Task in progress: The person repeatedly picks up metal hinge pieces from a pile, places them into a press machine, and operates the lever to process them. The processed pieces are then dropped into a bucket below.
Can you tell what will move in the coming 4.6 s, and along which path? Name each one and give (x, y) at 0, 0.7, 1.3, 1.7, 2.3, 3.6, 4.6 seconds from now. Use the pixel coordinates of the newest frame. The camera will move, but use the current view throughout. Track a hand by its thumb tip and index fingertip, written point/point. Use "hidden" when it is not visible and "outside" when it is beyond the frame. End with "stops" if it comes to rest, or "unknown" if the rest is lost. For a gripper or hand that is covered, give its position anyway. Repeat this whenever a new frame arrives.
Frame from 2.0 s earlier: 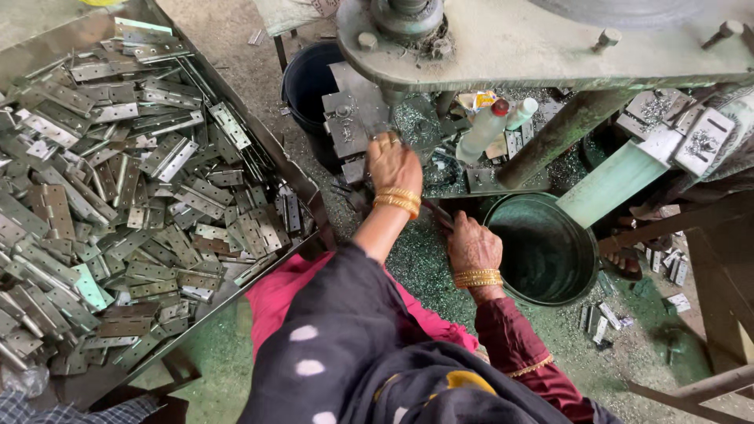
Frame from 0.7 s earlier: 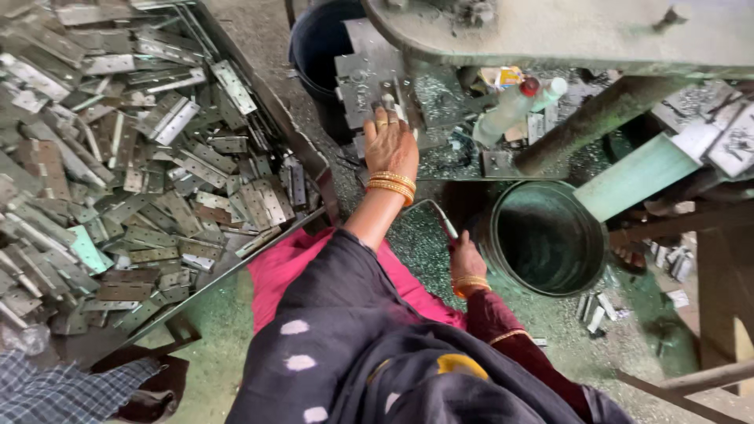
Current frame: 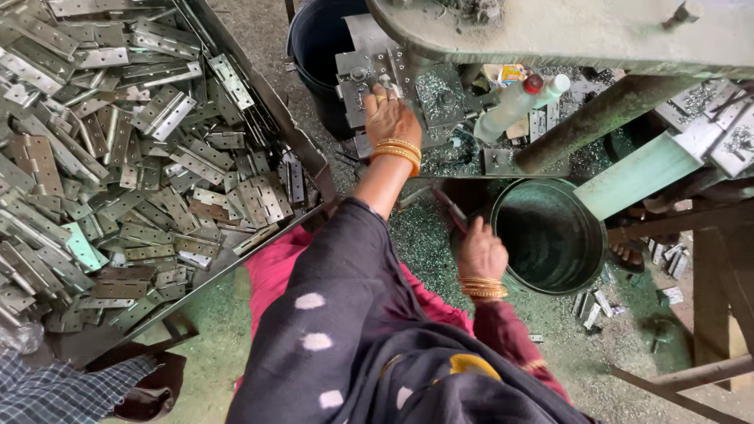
bent metal press lever with red handle: (441, 197) (432, 211) (444, 201) (470, 203) (454, 179) (447, 198) (450, 193)
steel hinge: hidden hidden (233, 202) (428, 213) (420, 129) (406, 86) (382, 35)
left hand: (400, 116)/(393, 115) (226, 185)/(192, 188) (238, 203)/(231, 193) (422, 211)/(420, 197) (421, 147)/(411, 131) (413, 124)/(403, 115) (425, 168)/(417, 143)
right hand: (473, 239)/(479, 231) (455, 254)/(468, 244) (463, 248)/(478, 238) (434, 224)/(434, 231) (480, 199)/(484, 190) (472, 247)/(483, 236) (480, 236)/(486, 224)

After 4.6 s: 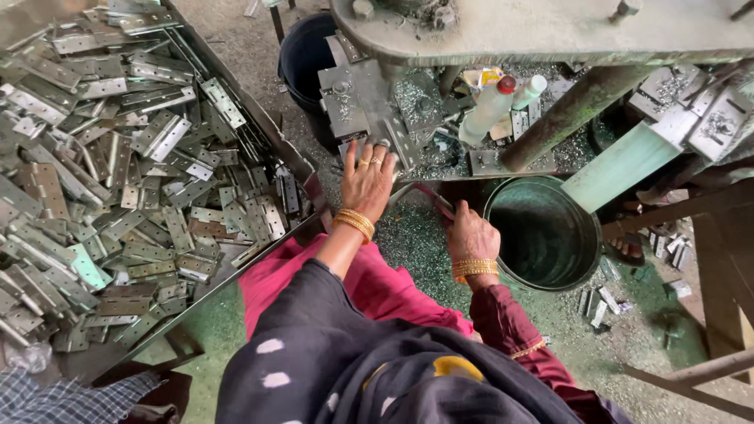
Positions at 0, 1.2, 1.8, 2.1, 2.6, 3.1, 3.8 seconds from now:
bent metal press lever with red handle: (426, 191) (426, 194) (423, 214) (426, 197) (424, 205) (426, 214) (418, 202)
steel hinge: (391, 141) (382, 132) (375, 121) (376, 107) (371, 91) (367, 88) (365, 77)
left hand: (397, 166)/(388, 143) (409, 158)/(377, 127) (401, 138)/(378, 124) (393, 134)/(379, 120) (390, 121)/(377, 109) (395, 119)/(386, 108) (258, 236)/(245, 233)
right hand: (457, 229)/(462, 217) (455, 226)/(462, 217) (438, 248)/(448, 228) (456, 248)/(466, 232) (459, 245)/(463, 236) (446, 244)/(456, 232) (444, 244)/(454, 233)

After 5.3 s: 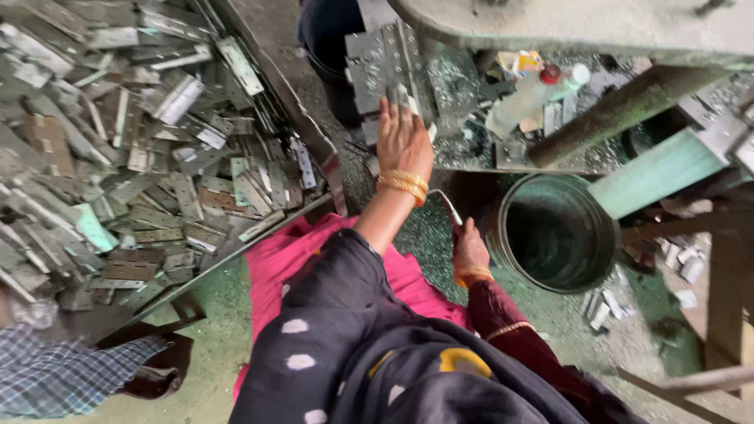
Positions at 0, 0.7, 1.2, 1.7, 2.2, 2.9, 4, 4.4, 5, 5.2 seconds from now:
bent metal press lever with red handle: (443, 197) (442, 188) (442, 193) (452, 175) (448, 177) (438, 192) (434, 186) (436, 185) (442, 170) (434, 170)
steel hinge: (406, 104) (392, 70) (395, 50) hidden hidden hidden hidden hidden hidden hidden
steel hinge: hidden hidden hidden (422, 123) (399, 118) (396, 97) (383, 52) (378, 58) stops
left hand: (423, 123)/(411, 108) (406, 101)/(394, 83) (412, 84)/(401, 72) (428, 141)/(435, 131) (417, 138)/(401, 123) (418, 123)/(404, 109) (404, 98)/(390, 87) (344, 141)/(330, 113) (204, 231)/(174, 241) (196, 229)/(163, 237)
right hand: (457, 231)/(468, 219) (470, 227)/(478, 218) (456, 226)/(471, 213) (474, 204)/(487, 202) (478, 209)/(484, 204) (457, 234)/(466, 226) (458, 226)/(470, 216) (461, 234)/(474, 222) (481, 199)/(499, 191) (467, 200)/(487, 194)

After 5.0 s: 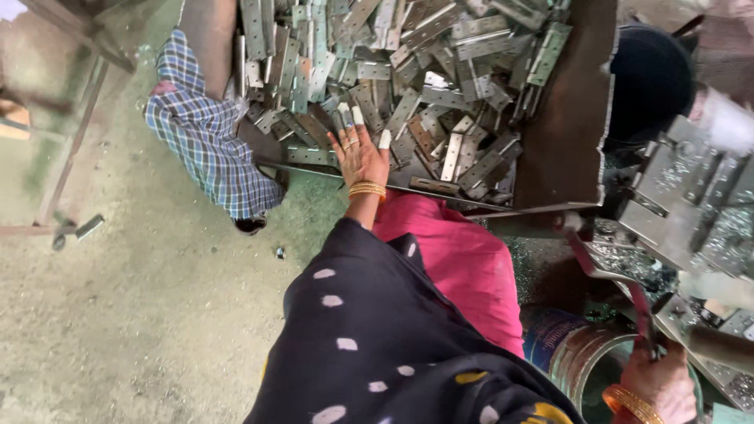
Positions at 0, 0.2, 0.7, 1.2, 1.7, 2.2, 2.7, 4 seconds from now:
bent metal press lever with red handle: (624, 283) (622, 278) (625, 272) (632, 273) (635, 276) (631, 281) (631, 272) (638, 275)
left hand: (384, 138)/(355, 122) (384, 131)/(355, 113) (386, 127)/(360, 105) (392, 131)/(363, 105) (391, 131)/(366, 110) (396, 130)/(369, 110) (393, 129)/(361, 112) (400, 129)/(373, 108)
right hand: (641, 339)/(663, 349) (637, 332)/(654, 342) (638, 330)/(653, 343) (643, 325)/(662, 346) (641, 326)/(653, 350) (636, 335)/(644, 349) (641, 323)/(653, 339) (646, 329)/(663, 340)

